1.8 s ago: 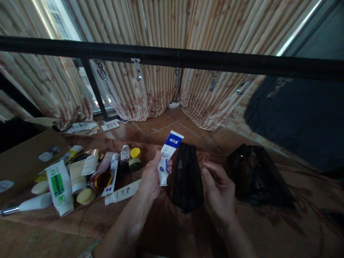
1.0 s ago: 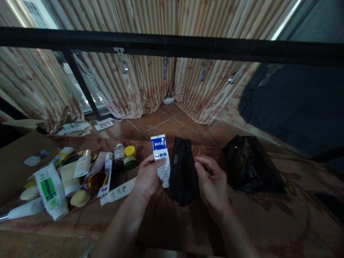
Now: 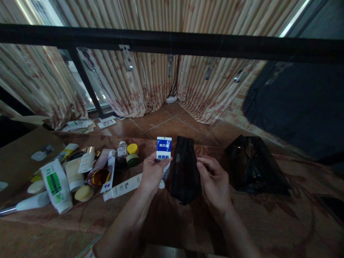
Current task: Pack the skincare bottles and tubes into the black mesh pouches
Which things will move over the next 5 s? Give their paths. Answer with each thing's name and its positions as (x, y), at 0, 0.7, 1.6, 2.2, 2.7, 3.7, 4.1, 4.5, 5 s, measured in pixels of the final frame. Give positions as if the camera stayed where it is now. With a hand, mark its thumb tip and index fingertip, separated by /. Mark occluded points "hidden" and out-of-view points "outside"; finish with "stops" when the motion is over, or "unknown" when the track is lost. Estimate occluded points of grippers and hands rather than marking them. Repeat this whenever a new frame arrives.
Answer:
white tube with dark blue band: (164, 158) (165, 158) (166, 159) (166, 161) (166, 165) (160, 165) (163, 163) (163, 163) (166, 159)
left hand: (173, 158)/(170, 157) (175, 160)/(171, 158) (174, 155)/(172, 160) (174, 156)/(171, 158) (174, 155)/(171, 155) (171, 155)/(157, 138) (172, 155)/(173, 148) (172, 153)/(175, 151) (174, 160)/(159, 140)

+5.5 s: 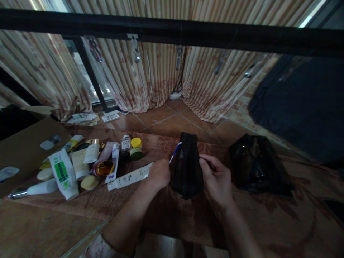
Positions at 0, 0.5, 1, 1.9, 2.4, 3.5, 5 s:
white tube with dark blue band: (174, 156) (168, 155) (168, 155) (179, 164) (193, 152) (202, 156) (202, 155)
left hand: (175, 168)/(175, 166) (174, 149)/(173, 166) (157, 140)/(177, 157) (176, 151)/(181, 178) (175, 155)/(176, 159) (179, 153)/(182, 152) (190, 168)/(185, 152)
right hand: (202, 161)/(198, 157) (201, 161)/(198, 157) (201, 160)/(198, 157) (197, 159)/(195, 159) (213, 149)/(210, 158) (198, 155)/(199, 155) (202, 157)/(202, 157)

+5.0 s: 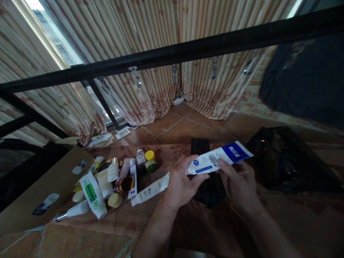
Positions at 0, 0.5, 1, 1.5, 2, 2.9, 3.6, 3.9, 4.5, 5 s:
white tube with dark blue band: (217, 159) (221, 161) (222, 161) (221, 160) (219, 162) (208, 150) (218, 150) (219, 150) (208, 146) (187, 146)
left hand: (208, 175)/(199, 159) (210, 176)/(202, 162) (214, 177)/(207, 169) (212, 174)/(206, 162) (211, 176)/(207, 159) (193, 159)/(195, 158) (207, 171)/(203, 161) (209, 173)/(204, 162) (204, 166)/(202, 164) (197, 163)/(194, 152)
right hand: (218, 161)/(218, 161) (222, 165)/(224, 149) (223, 167)/(225, 155) (220, 162)/(223, 149) (221, 158)/(222, 150) (205, 170)/(202, 164) (208, 164)/(204, 161) (207, 166)/(203, 163) (211, 164)/(206, 162) (211, 162)/(208, 159)

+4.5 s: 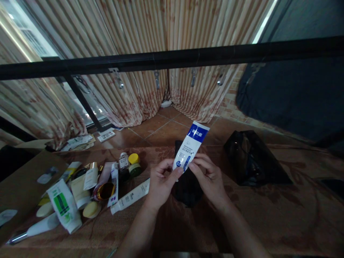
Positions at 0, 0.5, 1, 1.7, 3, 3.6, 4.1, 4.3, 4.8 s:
white tube with dark blue band: (189, 149) (169, 149) (182, 149) (182, 167) (191, 181) stops
slim white tube with blue patch: (132, 196) (132, 196) (132, 196) (132, 196) (132, 196) (132, 196) (129, 202) (146, 181) (141, 172)
left hand: (184, 169)/(182, 166) (177, 166)/(175, 155) (191, 168)/(188, 163) (182, 169)/(180, 176) (184, 169)/(186, 169) (159, 180)/(158, 173) (160, 189)/(156, 182) (158, 176)/(157, 179) (150, 155)/(153, 156)
right hand: (190, 166)/(186, 164) (191, 164)/(189, 161) (192, 163)/(189, 162) (203, 163)/(197, 159) (203, 163)/(198, 159) (202, 159)/(199, 159) stops

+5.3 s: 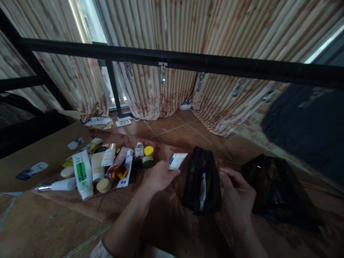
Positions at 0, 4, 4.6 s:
slim white tube with blue patch: (175, 163) (166, 157) (167, 168)

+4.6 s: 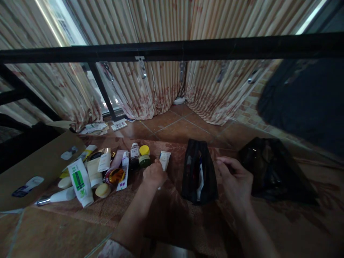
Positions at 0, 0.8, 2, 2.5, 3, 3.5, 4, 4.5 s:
slim white tube with blue patch: (163, 165) (167, 152) (169, 155) (169, 157) (168, 156) (166, 156) (167, 160) (171, 161)
left hand: (165, 173)/(159, 166) (172, 156)/(170, 153) (171, 150)/(173, 154) (174, 151)/(173, 155) (170, 149)/(172, 152) (163, 147)/(172, 149) (172, 151)/(171, 153) (173, 151)/(176, 152)

